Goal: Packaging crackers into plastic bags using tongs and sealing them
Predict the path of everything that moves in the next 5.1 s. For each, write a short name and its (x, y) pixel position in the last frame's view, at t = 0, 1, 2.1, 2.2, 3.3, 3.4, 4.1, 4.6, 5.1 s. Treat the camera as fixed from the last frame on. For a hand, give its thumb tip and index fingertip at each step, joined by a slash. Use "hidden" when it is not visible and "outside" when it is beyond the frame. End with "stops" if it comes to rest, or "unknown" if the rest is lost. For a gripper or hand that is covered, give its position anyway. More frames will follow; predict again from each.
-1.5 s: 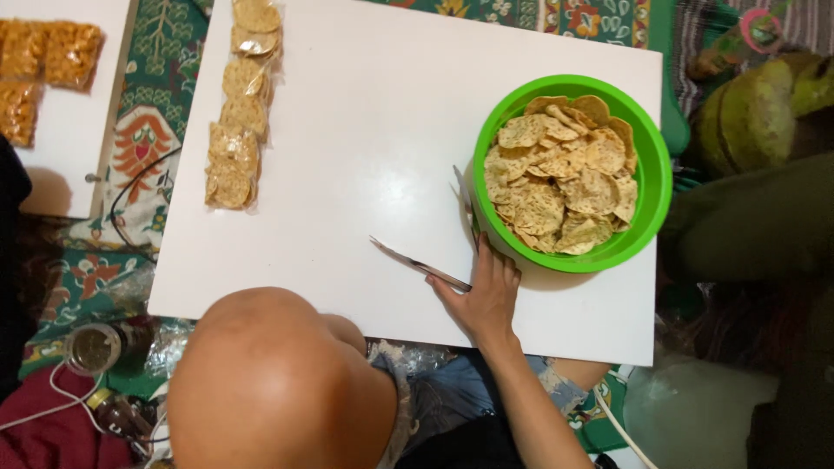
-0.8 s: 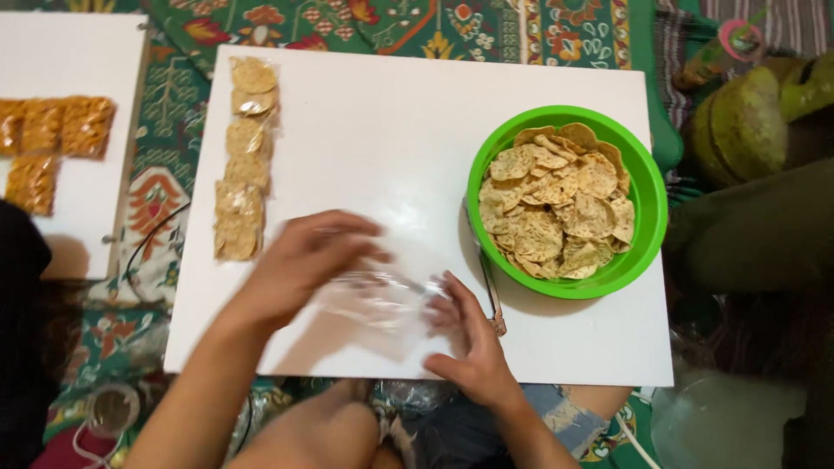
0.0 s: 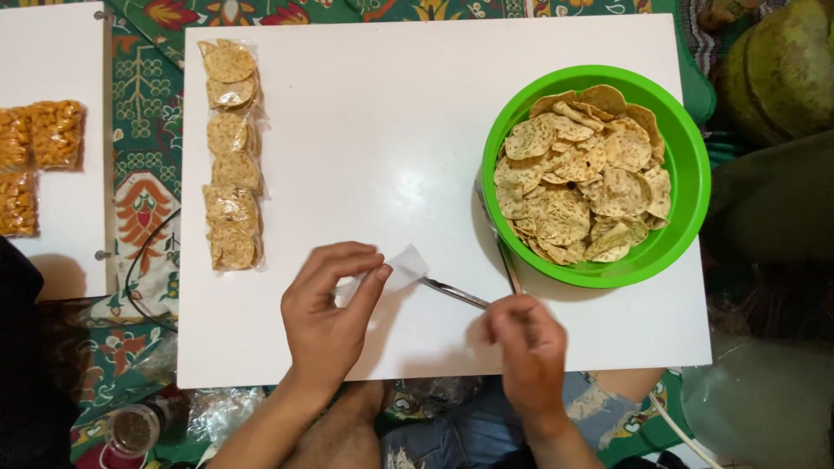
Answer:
small clear plastic bag: (391, 272) (433, 267) (404, 245) (383, 240) (442, 229) (415, 246) (434, 229) (411, 219) (428, 213)
left hand: (383, 268)/(382, 261) (447, 305)/(446, 298) (434, 276)/(430, 267) (431, 268)/(429, 264) (416, 255)/(421, 260) (390, 256)/(396, 274) (410, 246)/(415, 251) (392, 237)/(374, 254) (399, 249)/(390, 242)
right hand: (499, 312)/(494, 324) (442, 301)/(465, 297) (437, 276)/(436, 265) (436, 274)/(432, 262) (431, 264)/(423, 251) (441, 267)/(429, 255) (433, 255)/(427, 243) (427, 245)/(443, 258) (427, 246)/(431, 256)

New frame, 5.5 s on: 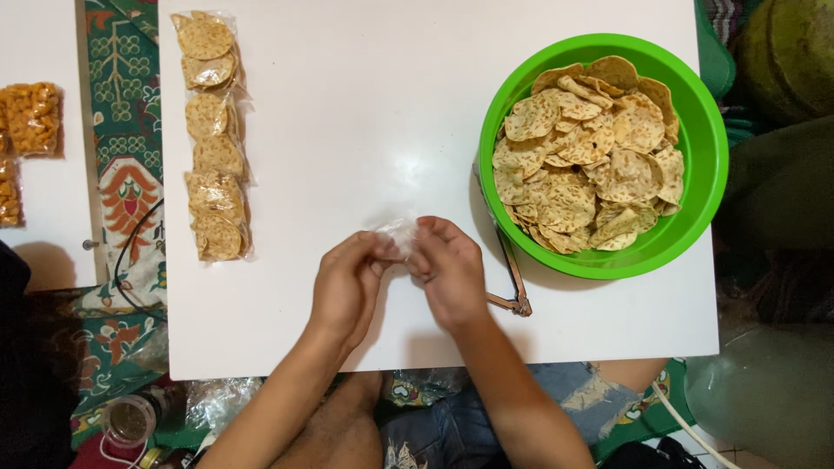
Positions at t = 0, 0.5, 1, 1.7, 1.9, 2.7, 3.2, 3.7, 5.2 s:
metal tongs: (509, 278) (509, 278) (509, 278) (476, 282) (497, 328) (625, 244) (622, 237) (655, 260) (749, 221)
small clear plastic bag: (396, 234) (396, 219) (384, 260) (357, 262) (358, 266) (394, 270) (392, 275) (385, 284) (383, 276)
left hand: (373, 235)/(388, 244) (380, 235)/(362, 268) (371, 252)/(387, 216) (314, 263)/(345, 221) (317, 264)/(346, 225) (368, 268)/(391, 232) (364, 269)/(388, 236) (360, 280)/(383, 246) (358, 275)/(383, 241)
right hand: (417, 237)/(419, 227) (427, 230)/(438, 243) (406, 272)/(412, 256) (466, 311)/(502, 271) (490, 348)/(503, 322) (621, 232)/(632, 274) (605, 238)/(615, 258) (624, 269)/(680, 279) (723, 234)/(757, 217)

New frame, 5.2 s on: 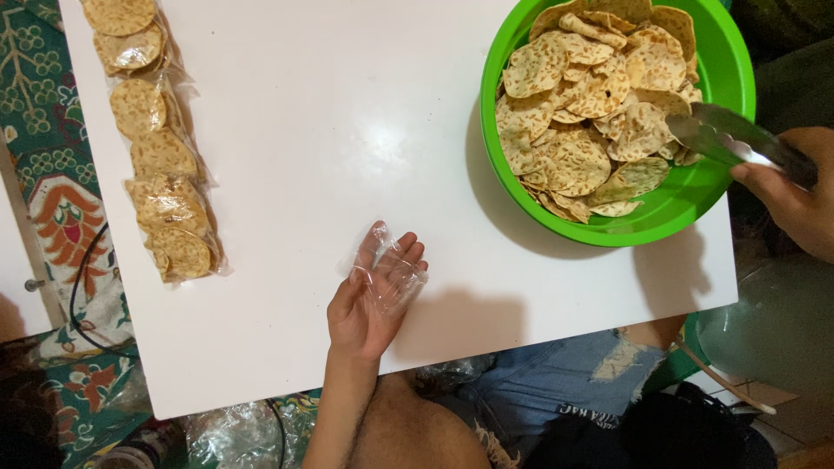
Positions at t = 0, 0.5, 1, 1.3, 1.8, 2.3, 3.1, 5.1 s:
metal tongs: (769, 151) (721, 202) (458, 332) (440, 330) (440, 324) (430, 319) (428, 325) (655, 54)
small clear plastic bag: (387, 268) (355, 254) (335, 253) (357, 256) (370, 265) (368, 261) (372, 261) (381, 271)
round speckled cracker: (648, 130) (632, 126) (392, 275) (368, 266) (373, 261) (369, 252) (365, 255) (380, 266)
left hand: (360, 273)/(380, 229) (333, 256)/(348, 216) (338, 252)/(327, 218) (394, 272)/(363, 222) (366, 254)/(360, 210) (359, 249)/(355, 214) (369, 251)/(370, 218) (363, 264)/(376, 226)
right hand: (742, 169)/(777, 146) (705, 231)/(701, 232) (452, 343)/(465, 348) (427, 334)/(438, 340) (432, 328)/(444, 338) (420, 327)/(434, 332) (416, 332)/(432, 338) (691, 61)/(695, 55)

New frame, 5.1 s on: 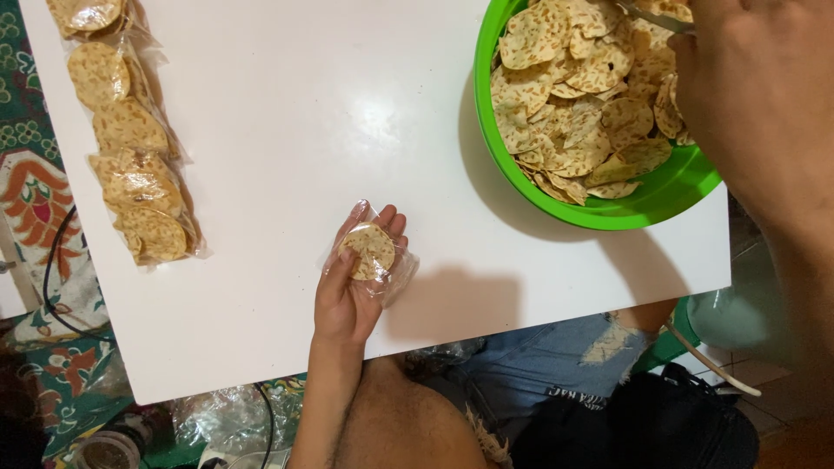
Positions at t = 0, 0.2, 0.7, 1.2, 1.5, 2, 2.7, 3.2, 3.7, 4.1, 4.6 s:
metal tongs: (667, 22) (723, 28) (553, 289) (470, 310) (462, 312) (451, 309) (448, 306) (425, 287) (454, 313) (444, 308) (444, 313)
small clear plastic bag: (369, 257) (369, 257) (354, 254) (363, 253) (356, 250) (368, 258) (345, 253) (342, 244) stops
round speckled cracker: (367, 251) (367, 252) (344, 245) (355, 246) (347, 243) (363, 248) (336, 242) (328, 238) stops
curved yellowish cracker: hidden hidden (447, 257) (394, 280) (381, 285) (383, 285) (365, 261) (364, 249) (367, 260) (368, 264) (364, 258)
left hand: (349, 250)/(364, 209) (347, 250)/(362, 208) (313, 250)/(337, 202) (326, 249)/(362, 206) (339, 238)/(350, 200) (379, 269)/(384, 210) (332, 261)/(294, 205) (355, 249)/(332, 202) (354, 262)/(340, 206) (362, 264)/(347, 204) (359, 258)/(335, 201)
right hand: (706, 31)/(711, 23) (700, 45)/(714, 18) (557, 311)/(542, 279) (468, 328)/(460, 307) (458, 325)/(453, 308) (446, 318)/(442, 299) (443, 321)/(449, 293) (430, 294)/(431, 290) (449, 331)/(451, 303) (443, 325)/(441, 304) (441, 332)/(440, 304)

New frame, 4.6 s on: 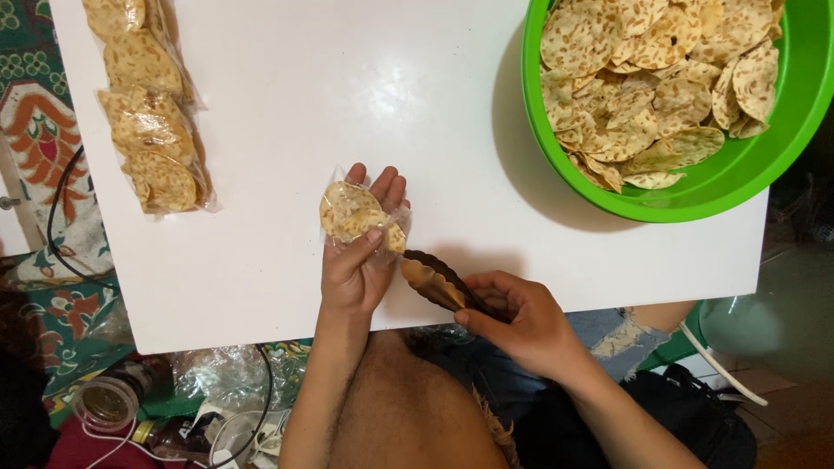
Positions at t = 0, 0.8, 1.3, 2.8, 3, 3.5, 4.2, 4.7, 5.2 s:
metal tongs: (463, 297) (468, 290) (471, 286) (438, 295) (440, 293) (433, 296) (435, 291) (432, 292) (440, 276)
small clear plastic bag: (364, 219) (369, 219) (364, 222) (369, 229) (374, 232) (371, 233) (380, 234) (377, 232) (384, 230)
round speckled cracker: (351, 211) (357, 210) (350, 212) (361, 218) (368, 216) (364, 222) (385, 220) (381, 220) (386, 215)
curved yellowish cracker: (386, 233) (395, 232) (388, 234) (371, 242) (371, 234) (368, 237) (359, 232) stops
left hand: (382, 233)/(360, 169) (383, 227)/(355, 168) (377, 228)/(349, 170) (374, 232)/(363, 173) (385, 232)/(369, 196) (332, 229)/(376, 176) (368, 230)/(387, 179) (385, 222)/(384, 180) (397, 231)/(387, 171)
right hand: (458, 316)/(459, 288) (464, 307)/(467, 281) (467, 309)/(472, 278) (437, 308)/(434, 287) (439, 305)/(438, 282) (436, 311)/(428, 293) (432, 304)/(431, 277) (430, 305)/(430, 278) (437, 291)/(441, 268)

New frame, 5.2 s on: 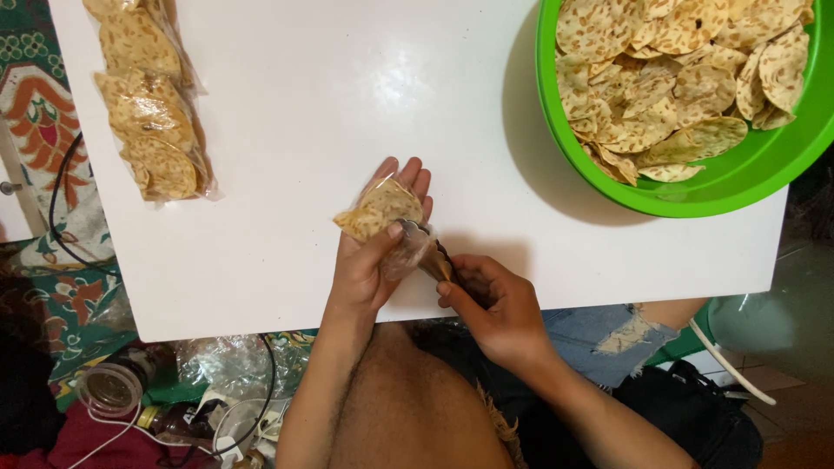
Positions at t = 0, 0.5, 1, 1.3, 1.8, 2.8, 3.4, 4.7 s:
metal tongs: (444, 271) (447, 264) (546, 299) (614, 292) (771, 205) (734, 147) (715, 160) (770, 167)
small clear plastic bag: (387, 223) (395, 216) (368, 210) stops
round speckled cracker: (390, 207) (395, 199) (366, 196) (368, 197) stops
curved yellowish cracker: (358, 223) (366, 216) (341, 212) stops
oval speckled cracker: (693, 141) (693, 141) (693, 141) (693, 141) (693, 141) (693, 141) (693, 141) (656, 102)
left hand: (400, 225)/(391, 162) (399, 218)/(398, 165) (350, 217)/(361, 157) (348, 216)/(362, 160) (342, 220)/(361, 162) stops
right hand: (440, 286)/(445, 262) (441, 278)/(444, 259) (538, 320)/(538, 284) (612, 319)/(613, 275) (718, 228)/(784, 168) (720, 180)/(750, 119) (697, 189)/(727, 127) (751, 196)/(764, 150)

